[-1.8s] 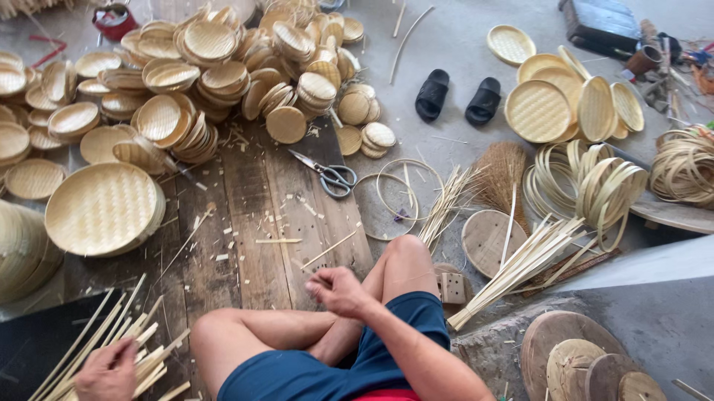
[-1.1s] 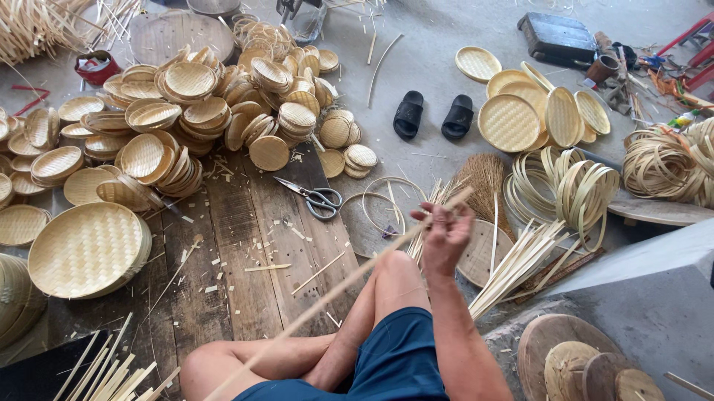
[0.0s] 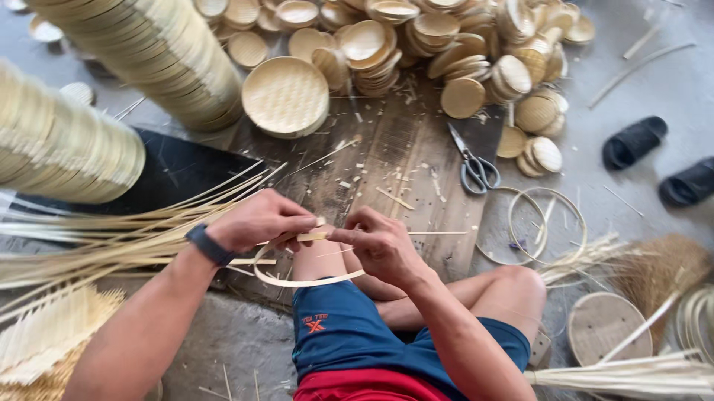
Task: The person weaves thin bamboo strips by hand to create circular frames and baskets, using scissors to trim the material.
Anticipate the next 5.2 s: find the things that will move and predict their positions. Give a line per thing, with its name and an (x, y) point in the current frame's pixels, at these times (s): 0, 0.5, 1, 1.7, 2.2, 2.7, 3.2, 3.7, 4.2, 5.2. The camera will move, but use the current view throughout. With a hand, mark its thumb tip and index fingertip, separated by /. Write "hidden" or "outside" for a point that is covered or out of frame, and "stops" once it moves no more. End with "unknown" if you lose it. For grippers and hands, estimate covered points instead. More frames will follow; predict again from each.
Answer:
flat bamboo strip (hoop piece): (307, 265) (302, 267) (339, 215) (373, 186) (411, 229) (367, 215) (443, 273) (378, 203) (415, 226) (364, 255)
left hand: (310, 221)/(315, 228) (323, 235)/(320, 242) (321, 209)/(329, 221) (349, 222)/(360, 223) (373, 248)/(378, 258) (374, 245)/(375, 245) (398, 284)/(404, 290) (371, 245)/(375, 244) (365, 257)/(369, 255) (305, 247)/(305, 247)
right hand: (354, 241)/(328, 236) (354, 243)/(334, 236) (375, 230)/(375, 207) (380, 228)/(385, 229) (374, 224)/(378, 224) (383, 235)/(384, 231) (390, 234)/(389, 240) (383, 263)/(379, 257) (374, 230)/(366, 232) (311, 250)/(315, 245)

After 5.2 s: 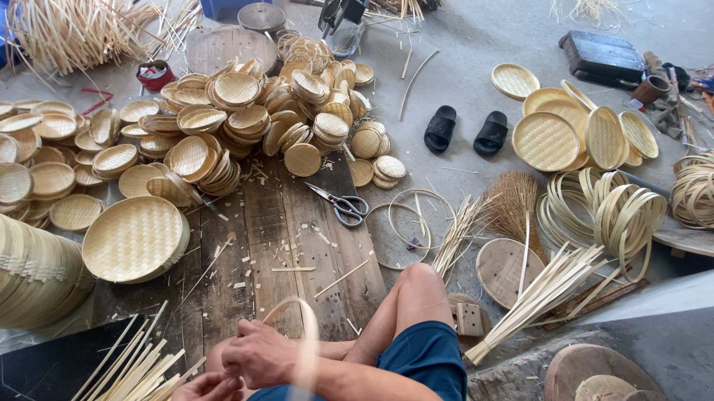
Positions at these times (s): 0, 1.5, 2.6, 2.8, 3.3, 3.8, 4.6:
flat bamboo strip (hoop piece): (292, 340) (204, 353) (232, 367) (197, 337) (239, 318) (239, 318) (218, 317)
left hand: (231, 371)/(232, 371) (246, 351)/(255, 346) (162, 347)/(154, 353) (166, 355)/(157, 356) (204, 361)/(200, 347) (201, 364)/(199, 346) (171, 358)/(169, 345)
right hand: (231, 373)/(232, 364) (259, 353)/(263, 351) (293, 314)/(297, 324) (277, 316)/(289, 319) (216, 358)/(220, 364) (213, 354)/(215, 366) (298, 288)/(296, 293)

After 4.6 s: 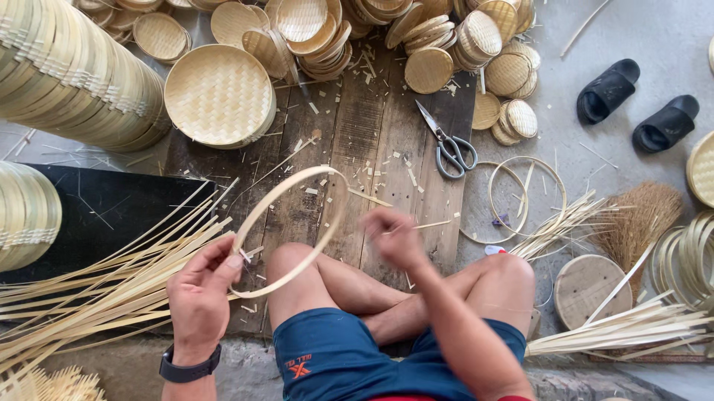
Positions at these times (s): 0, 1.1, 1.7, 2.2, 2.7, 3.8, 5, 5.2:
flat bamboo strip (hoop piece): (288, 231) (336, 173) (357, 200) (379, 230) (450, 308) (448, 253) (532, 181) (532, 181)
flat bamboo strip (hoop piece): hidden hidden hidden hidden hidden hidden (416, 239) (460, 254)
metal scissors: (446, 144) (401, 220) (434, 257) (408, 218) stops
left hand: (236, 255)/(236, 240) (323, 194)/(324, 186) (366, 216)/(366, 210) (359, 204)/(364, 201) (447, 227)/(453, 236) (365, 226)/(366, 227) (306, 270)/(306, 263) (227, 291)/(226, 288)
right hand: (371, 223)/(367, 227) (401, 244)/(416, 232) (425, 272)/(439, 263) (408, 232)/(413, 231) (472, 258)/(483, 236) (518, 223)/(514, 220) (519, 212)/(515, 213) (652, 221)/(662, 223)

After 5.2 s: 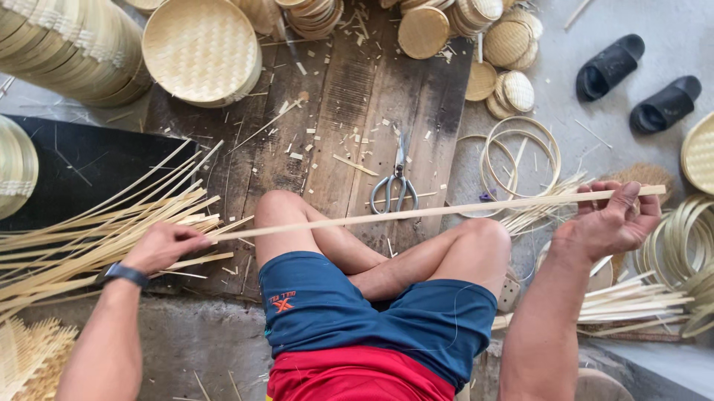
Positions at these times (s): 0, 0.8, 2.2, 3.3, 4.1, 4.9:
flat bamboo strip (hoop piece): (435, 212) (288, 245) (349, 194) (430, 167) (418, 176) (392, 191)
thin bamboo binding strip: hidden hidden hidden hidden (485, 271) (413, 192)
left hand: (209, 242)/(208, 240) (287, 205)/(292, 211) (298, 202)/(304, 208) (399, 201)/(403, 204) (396, 217)/(405, 214) (389, 221)/(393, 216)
right hand: (629, 182)/(639, 184) (333, 217)/(308, 217) (535, 212)/(535, 209) (531, 233)/(527, 229) (420, 225)/(419, 217) (417, 213)/(430, 198)

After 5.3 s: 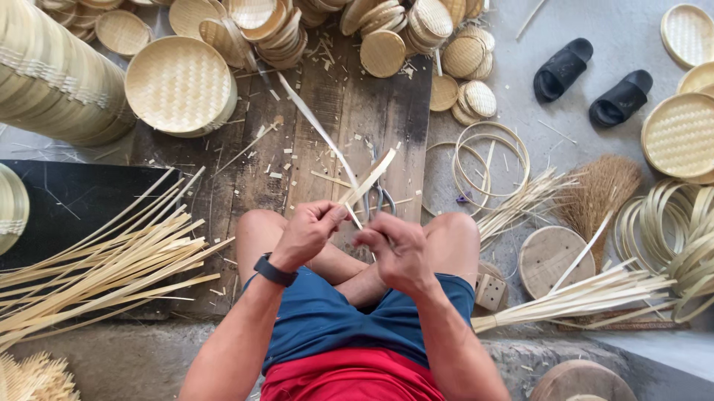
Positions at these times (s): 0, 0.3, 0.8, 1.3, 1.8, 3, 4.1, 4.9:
flat bamboo strip (hoop piece): (368, 182) (414, 228) (344, 195) (416, 245) (355, 194) (393, 187) (315, 252) (316, 207)
thin bamboo binding strip: (340, 162) (394, 207) (320, 196) (372, 216) (301, 247) hidden (378, 160) hidden
left hand: (345, 213)/(352, 220) (371, 247)/(376, 258) (343, 230)/(347, 226) (370, 263)/(377, 267) (335, 219)/(340, 222) (354, 204)/(347, 190) (338, 198)/(343, 205) (297, 191)/(293, 181)
right hand: (368, 230)/(366, 237) (358, 203)/(357, 216) (345, 233)/(340, 223) (349, 209)/(342, 220) (342, 243)/(339, 236) (348, 192)/(339, 191) (350, 207)/(353, 207) (339, 217)/(356, 195)

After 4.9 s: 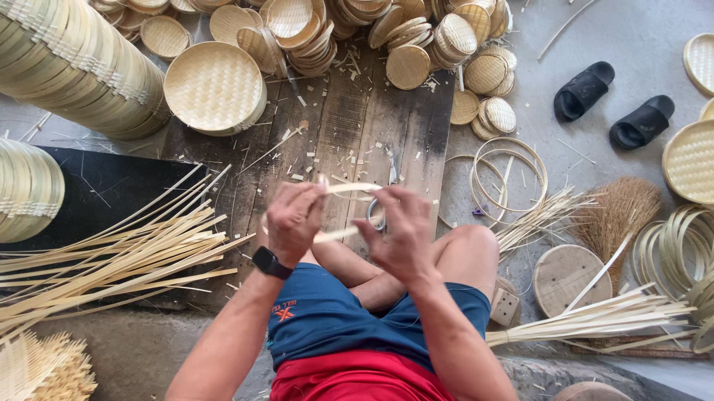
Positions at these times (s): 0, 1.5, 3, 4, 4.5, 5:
flat bamboo strip (hoop piece): (340, 212) (313, 152) (396, 313) (398, 254) (419, 239) (460, 168)
thin bamboo binding strip: hidden (341, 278) (341, 286) (339, 302) (325, 296) hidden
left hand: (322, 195)/(320, 185) (339, 203)/(335, 192) (353, 202)/(366, 239) (339, 213)/(344, 228) (323, 211)/(328, 222) (370, 244)/(374, 240)
right hand: (363, 223)/(380, 202) (373, 236)/(369, 240) (373, 233)/(381, 229) (461, 209)/(437, 219) (478, 208)/(476, 221) (398, 223)/(390, 219)

